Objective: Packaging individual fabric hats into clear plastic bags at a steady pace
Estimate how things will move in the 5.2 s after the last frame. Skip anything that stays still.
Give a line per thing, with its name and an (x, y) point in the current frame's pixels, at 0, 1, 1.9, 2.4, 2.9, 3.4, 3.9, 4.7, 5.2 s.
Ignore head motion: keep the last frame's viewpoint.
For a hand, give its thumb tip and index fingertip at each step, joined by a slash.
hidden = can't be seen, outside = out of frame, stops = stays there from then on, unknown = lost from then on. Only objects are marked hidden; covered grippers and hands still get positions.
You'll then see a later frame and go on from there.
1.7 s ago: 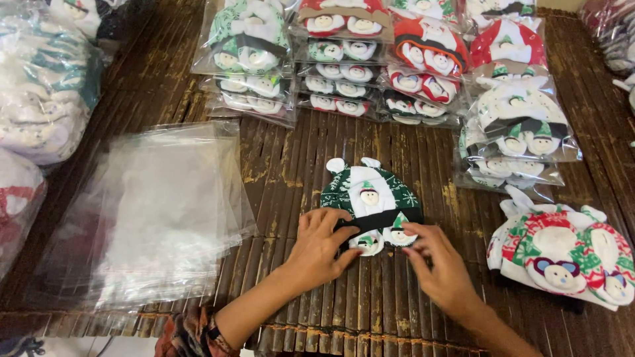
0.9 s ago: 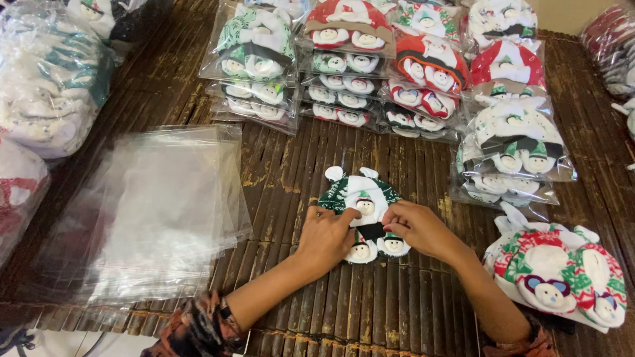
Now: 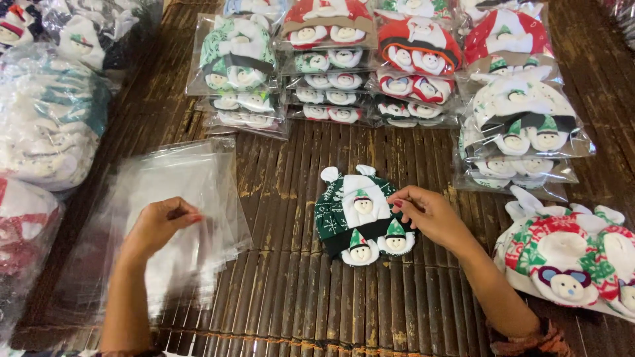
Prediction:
dark green hat with matching booties tucked in: (362, 211) (362, 211) (377, 230) (439, 267) (380, 255) (394, 246) (382, 248) (388, 247) (376, 235)
clear plastic bag: (171, 226) (346, 179) (345, 159) (335, 179) (337, 173) (321, 174) (335, 176) (350, 183) (348, 181)
left hand: (193, 221)/(194, 216) (349, 226)/(349, 219) (344, 181)/(348, 188) (374, 220)/(376, 223) (350, 221)/(365, 205) (369, 224)/(374, 184) (363, 234)/(380, 201) (367, 255)/(401, 226) (396, 300)/(401, 232)
right hand: (399, 203)/(392, 200) (386, 205)/(382, 210) (393, 233)/(402, 212) (475, 277)/(497, 220) (391, 244)/(401, 215) (362, 251)/(361, 233) (399, 246)/(389, 234) (420, 245)/(419, 230) (437, 260)/(441, 209)

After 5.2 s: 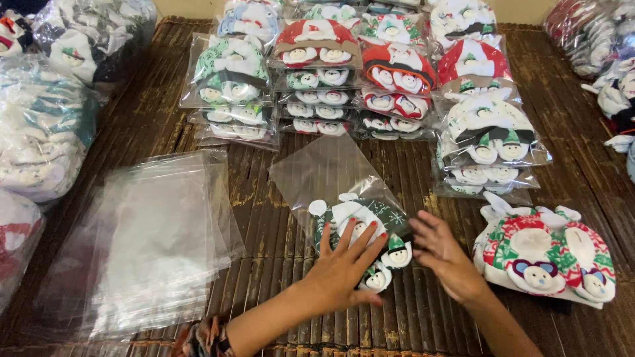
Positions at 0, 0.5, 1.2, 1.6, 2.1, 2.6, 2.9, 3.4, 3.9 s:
dark green hat with matching booties tucked in: (362, 238) (353, 222) (345, 205) (342, 199) (359, 243) (361, 242) (354, 227) (344, 202) (344, 201)
clear plastic bag: (334, 188) (333, 184) (328, 185) (334, 192) (352, 232) (355, 233) (350, 221) (347, 216) (352, 221)
left hand: (382, 302)/(385, 236) (348, 275)/(360, 233) (342, 247)/(338, 224) (330, 243)/(338, 220) (356, 295)/(360, 264) (366, 289)/(378, 257) (367, 290)/(385, 263) (364, 275)/(380, 253) (326, 268)/(329, 255)
right hand: (418, 262)/(420, 214) (389, 261)/(386, 219) (381, 232)/(374, 204) (371, 234)/(370, 196) (403, 280)/(410, 258) (363, 315)/(367, 286) (353, 285)/(351, 244) (331, 234)/(327, 215) (381, 323)/(370, 302)

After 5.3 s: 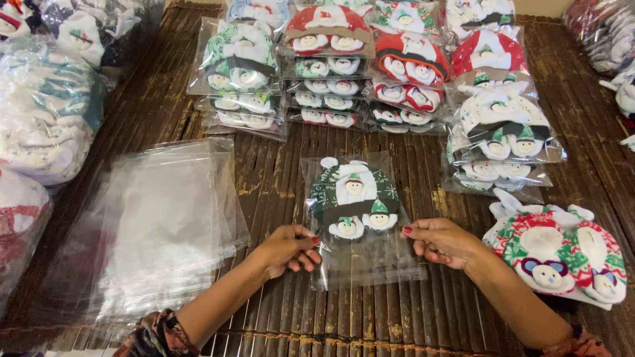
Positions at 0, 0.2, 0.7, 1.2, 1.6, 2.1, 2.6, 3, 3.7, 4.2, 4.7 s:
dark green hat with matching booties tucked in: (354, 195) (354, 189) (354, 193) (351, 190) (386, 182) (514, 101) (520, 104) stops
clear plastic bag: (359, 218) (357, 201) (353, 194) (351, 192) (384, 185) (513, 101) (521, 106) stops
red, green and white patterned hat: (554, 248) (554, 248) (554, 248) (554, 248) (554, 248) (554, 248) (554, 248) (554, 248) (551, 245) (504, 193) (366, 221)
red and green bootie with mouse face: (543, 254) (543, 254) (543, 254) (543, 254) (543, 254) (543, 254) (543, 254) (543, 254) (543, 248) (435, 243) (346, 239)
red and green bootie with mouse face: (600, 262) (600, 262) (600, 262) (600, 262) (600, 262) (600, 262) (600, 262) (600, 262) (600, 247) (482, 236) (384, 226)
left hand: (317, 238)/(315, 239) (309, 220)/(307, 220) (304, 233)/(306, 233) (303, 198)/(293, 195) (332, 198)/(328, 182) (448, 124)/(454, 116) (458, 122)/(461, 107) (408, 181)/(416, 167) (375, 230)/(384, 222) (339, 209)/(351, 212) (334, 227)/(334, 202)
right hand: (407, 229)/(407, 236) (414, 213)/(409, 221) (405, 236)/(400, 233) (386, 203)/(398, 186) (418, 204)/(424, 181) (552, 119)/(552, 100) (560, 140)/(553, 118) (556, 287)/(558, 240) (552, 283)/(548, 239) (525, 202)/(530, 192) (399, 209)/(404, 198)

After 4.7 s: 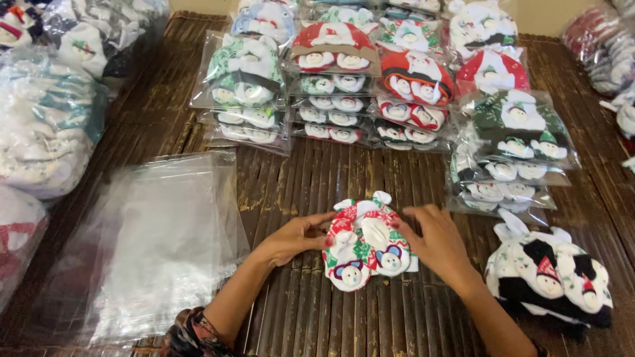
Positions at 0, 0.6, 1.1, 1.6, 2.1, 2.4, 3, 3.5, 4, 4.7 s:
red, green and white patterned hat: (367, 236) (365, 215) (367, 215) (368, 215) (369, 213) (369, 213) (379, 205) (374, 206) stops
red and green bootie with mouse face: (346, 254) (347, 232) (348, 231) (349, 233) (398, 206) (400, 206) (364, 234) (356, 240) (349, 242) (357, 237)
red and green bootie with mouse face: (385, 243) (385, 223) (391, 217) (437, 225) (437, 225) (437, 225) (437, 225) (437, 225) (437, 225) (432, 223)
left hand: (335, 242)/(335, 215) (324, 222)/(319, 201) (343, 238)/(337, 214) (340, 233)/(338, 221) (355, 253)/(355, 228) (348, 239)/(346, 237) (354, 216)/(355, 204) (355, 232)/(360, 221) (345, 225)/(353, 212) (348, 227)/(358, 211)
right hand: (401, 224)/(405, 214) (396, 217)/(404, 204) (404, 219)/(408, 207) (402, 236)/(400, 227) (414, 211)/(410, 207) (432, 206)/(427, 204) (369, 258)/(367, 234) (366, 255)/(356, 232) (357, 254)/(349, 229) (421, 247)/(429, 223)

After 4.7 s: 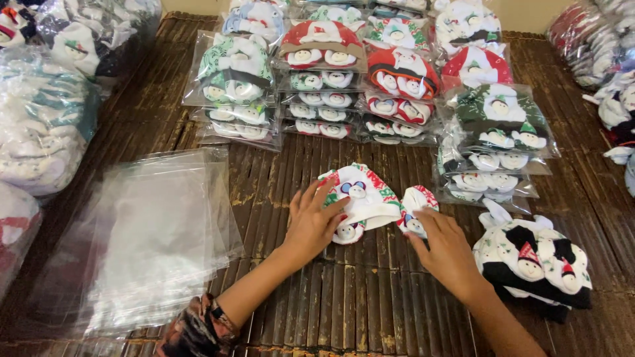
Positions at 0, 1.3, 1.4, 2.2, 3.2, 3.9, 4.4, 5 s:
red, green and white patterned hat: (358, 195) (365, 189) (366, 189) (363, 181) (363, 186) stops
red and green bootie with mouse face: (347, 229) hidden hidden (351, 215) (346, 227) stops
red and green bootie with mouse face: (418, 211) (376, 225) (375, 226) (385, 212) (392, 220) (387, 216) stops
left hand: (338, 219)/(347, 203) (361, 213)/(369, 207) (359, 216)/(369, 206) (345, 234)/(357, 195) (337, 216)/(354, 202) (336, 227)/(354, 204) (335, 226)/(355, 207) (314, 237)/(326, 222)
right hand: (409, 236)/(417, 212) (384, 237)/(378, 213) (383, 243)/(381, 215) (380, 226)/(369, 213) (352, 234)/(345, 219) (393, 225)/(384, 212) (413, 223)/(401, 207) (396, 216)/(392, 208)

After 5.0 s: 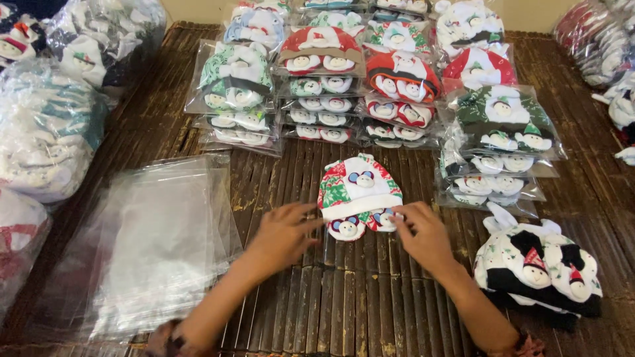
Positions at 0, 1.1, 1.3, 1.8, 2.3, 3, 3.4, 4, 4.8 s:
red, green and white patterned hat: (360, 186) (360, 186) (360, 186) (360, 186) (360, 186) (360, 186) (360, 186) (369, 207) (373, 244)
red and green bootie with mouse face: (346, 227) (346, 227) (346, 227) (346, 227) (346, 227) (346, 227) (346, 227) (355, 246) (366, 292)
red and green bootie with mouse face: (385, 219) (375, 226) (375, 226) (375, 226) (375, 226) (375, 226) (375, 226) (392, 243) (410, 284)
clear plastic bag: (164, 238) (164, 238) (169, 239) (213, 224) (288, 196) (320, 179) (323, 179) (317, 174) (334, 183)
left hand: (312, 239)/(325, 224) (207, 215)/(200, 205) (200, 224)/(190, 218) (244, 185)/(243, 178) (349, 246)/(331, 195) (326, 228)/(342, 200) (312, 201)/(318, 195) (313, 209)/(327, 195) (351, 208)/(347, 217)
right hand: (395, 217)/(391, 209) (386, 224)/(378, 222) (387, 234)/(382, 223) (342, 245)/(336, 221) (337, 205)/(339, 211) (369, 190)/(369, 204) (396, 178)/(403, 182) (381, 207)/(393, 199) (391, 243)/(397, 235)

